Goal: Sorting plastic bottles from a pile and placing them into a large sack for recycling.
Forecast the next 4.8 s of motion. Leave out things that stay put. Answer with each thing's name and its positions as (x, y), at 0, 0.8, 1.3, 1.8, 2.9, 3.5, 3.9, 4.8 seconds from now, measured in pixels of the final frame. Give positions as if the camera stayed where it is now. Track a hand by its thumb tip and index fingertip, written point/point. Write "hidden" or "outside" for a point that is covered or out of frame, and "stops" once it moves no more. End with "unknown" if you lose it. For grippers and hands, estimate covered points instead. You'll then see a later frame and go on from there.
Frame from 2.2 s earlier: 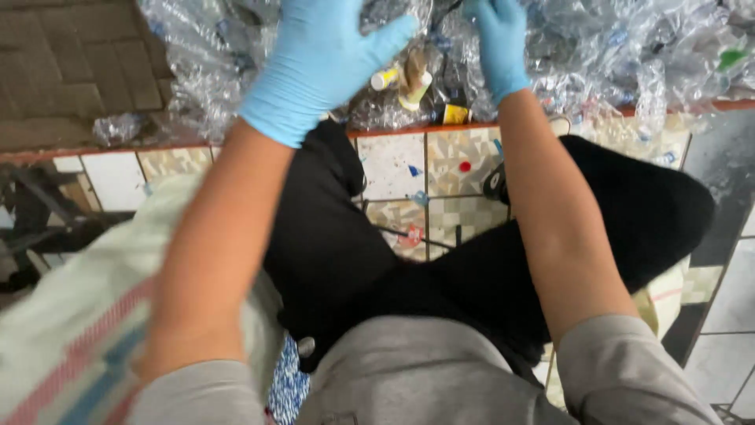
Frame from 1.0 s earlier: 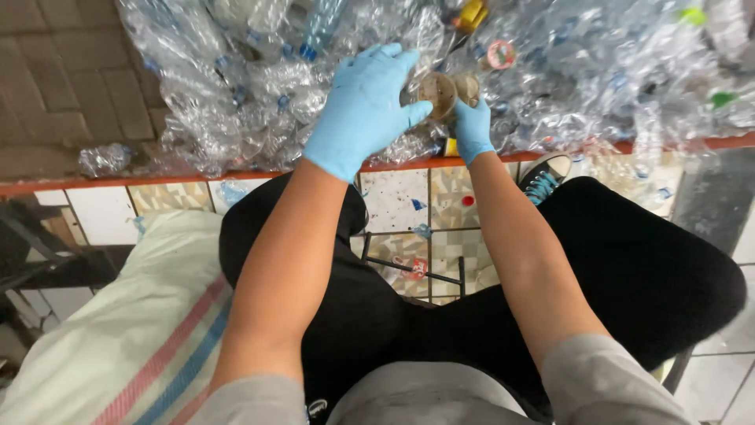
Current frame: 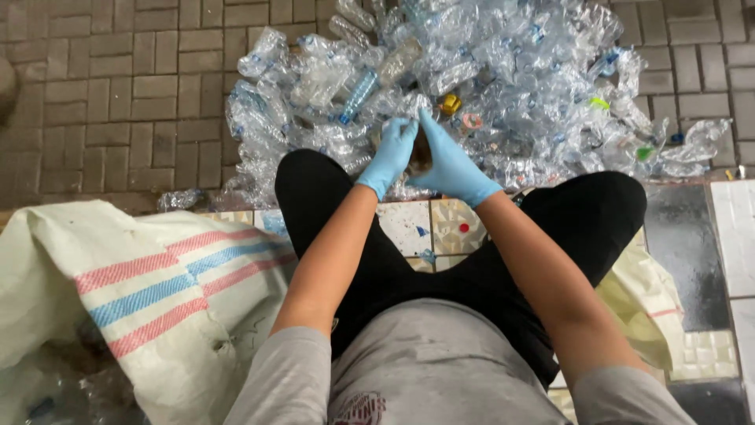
brown-stained plastic cup: (419, 148) (416, 116) (413, 93) outside outside stops
yellow-rimmed cup with colourful label: hidden hidden (409, 132) hidden hidden outside outside outside
left hand: (419, 125)/(414, 129) (432, 116)/(414, 104) (403, 112)/(397, 105) (300, 160)/(303, 155) (138, 233)/(125, 219) outside outside outside
right hand: (407, 182)/(423, 112) (430, 125)/(425, 105) (429, 93)/(421, 76) (110, 244)/(41, 242) (39, 340)/outside (24, 414)/outside outside outside

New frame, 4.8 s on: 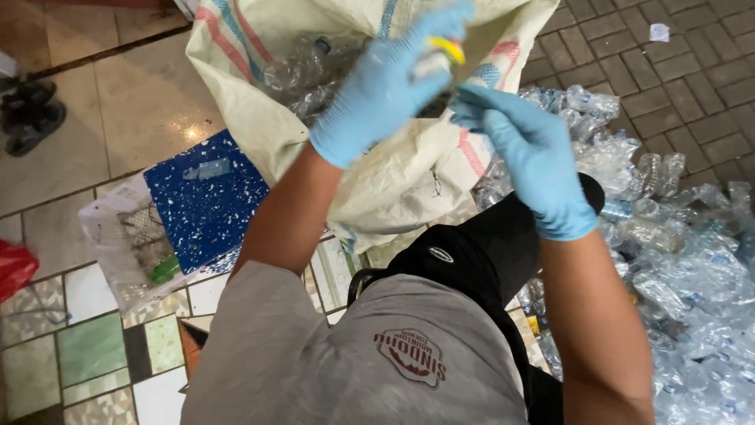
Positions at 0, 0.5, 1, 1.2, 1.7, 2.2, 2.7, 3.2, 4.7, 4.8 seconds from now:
yellow-rimmed cup with colourful label: (436, 59) (372, 109) hidden hidden hidden hidden hidden hidden hidden hidden
clear bottle with blue neck ring: hidden hidden hidden hidden hidden hidden (678, 359) (653, 335) (609, 356) (618, 359)
left hand: (442, 80)/(460, 18) (373, 93)/(379, 19) (469, 84)/(501, 19) (590, 116)/(652, 74) (672, 282)/(703, 273) (657, 315)/(680, 305) (638, 320)/(647, 302) (643, 321)/(624, 330) (611, 335)/(608, 378) (606, 360)/(607, 370)
right hand: (484, 124)/(473, 84) (519, 148)/(501, 126) (578, 151)/(566, 127) (632, 169)/(638, 142) (650, 297)/(690, 294) (658, 385)/(672, 379) (660, 355)/(655, 348) (662, 343)/(706, 351) (690, 358)/(678, 347) (689, 351)/(676, 343)

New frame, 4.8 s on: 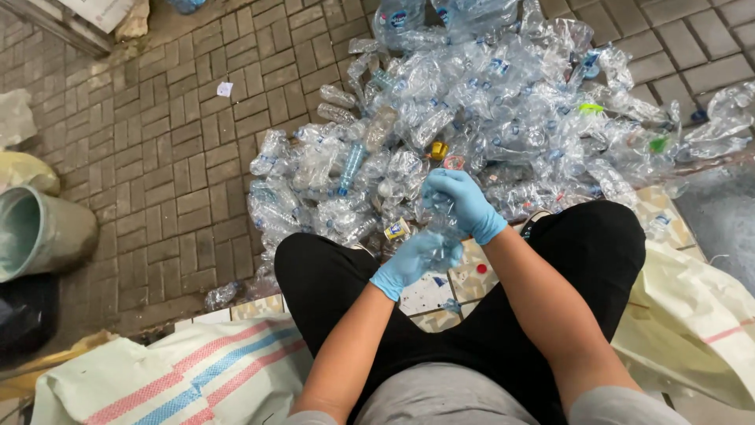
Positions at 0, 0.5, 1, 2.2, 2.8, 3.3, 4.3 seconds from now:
clear bottle with blue neck ring: (441, 227) (433, 208) (450, 254) (438, 262) (429, 195) (376, 209) outside
left hand: (443, 236)/(453, 234) (449, 228)/(442, 219) (447, 267)/(462, 257) (427, 265)/(450, 270) (448, 224)/(431, 204) (383, 223)/(370, 210) outside
right hand: (430, 179)/(427, 184) (419, 188)/(425, 188) (449, 186)/(426, 206) (443, 194)/(427, 232) (414, 170)/(420, 185) (390, 190)/(370, 172) (372, 205)/(368, 211)

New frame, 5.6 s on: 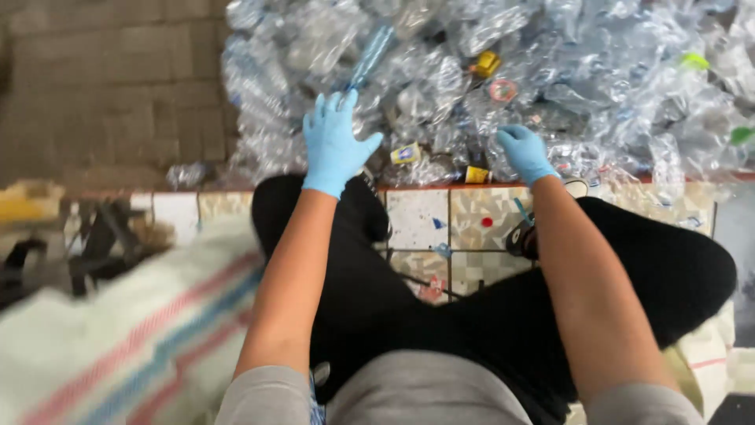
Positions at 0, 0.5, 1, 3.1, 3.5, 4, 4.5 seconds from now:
clear bottle with blue neck ring: hidden hidden hidden hidden hidden (527, 65) (508, 155)
large clear plastic bottle: hidden hidden hidden outside (485, 32) (453, 44) hidden
left hand: (379, 139)/(355, 92) (283, 47)/(250, 42) outside outside (463, 82)/(461, 29) (464, 102)/(431, 37) (458, 92)/(519, 79)

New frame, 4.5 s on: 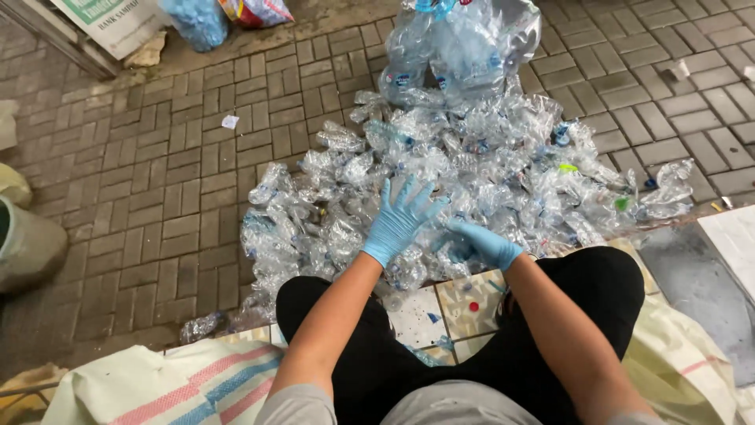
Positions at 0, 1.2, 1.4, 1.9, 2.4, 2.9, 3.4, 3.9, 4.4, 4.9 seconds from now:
clear bottle with blue neck ring: (454, 242) (449, 222) (445, 227) (470, 281) (450, 249) (463, 290) (458, 286) (445, 250) (465, 290) (463, 292)
left hand: (415, 217)/(442, 200) (474, 262)/(456, 244) (455, 260)/(447, 258) (458, 284)/(468, 316) (465, 280)/(450, 268) (488, 317)/(483, 318) (467, 305)/(466, 311) (469, 267)/(457, 264) (483, 319)/(476, 330) (471, 315)/(468, 322)
right hand: (448, 225)/(442, 224) (433, 221)/(440, 201) (419, 230)/(441, 213) (473, 228)/(445, 227) (431, 243)/(435, 238) (476, 247)/(433, 255) (448, 225)/(443, 246) (427, 226)/(435, 231) (482, 241)/(436, 251) (463, 238)/(462, 263)

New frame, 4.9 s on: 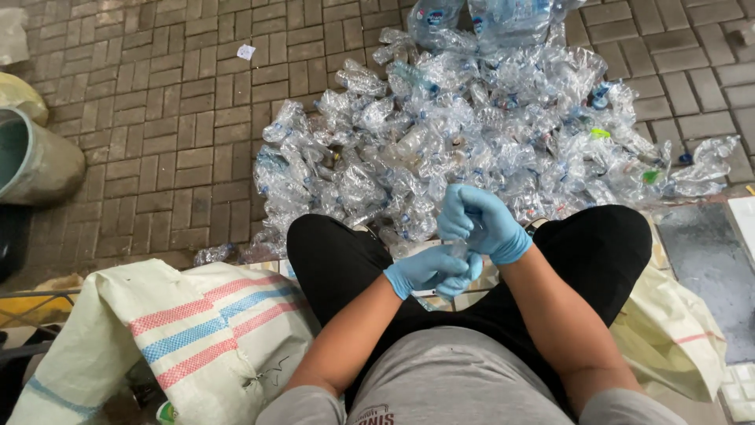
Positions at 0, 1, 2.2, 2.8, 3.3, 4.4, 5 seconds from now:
clear bottle with blue neck ring: (460, 246) (460, 230) (298, 262) outside outside hidden hidden
crumpled clear plastic bottle: hidden hidden hidden hidden hidden (422, 229) (428, 186)
left hand: (466, 270)/(463, 277) (479, 252)/(469, 251) (292, 275)/(295, 255) outside outside (425, 221)/(418, 204) (426, 182)/(404, 178)
right hand: (465, 189)/(462, 216) (450, 185)/(456, 198) (277, 258)/(269, 235) outside (151, 361)/(92, 356) (430, 281)/(420, 255) (429, 206)/(438, 183)

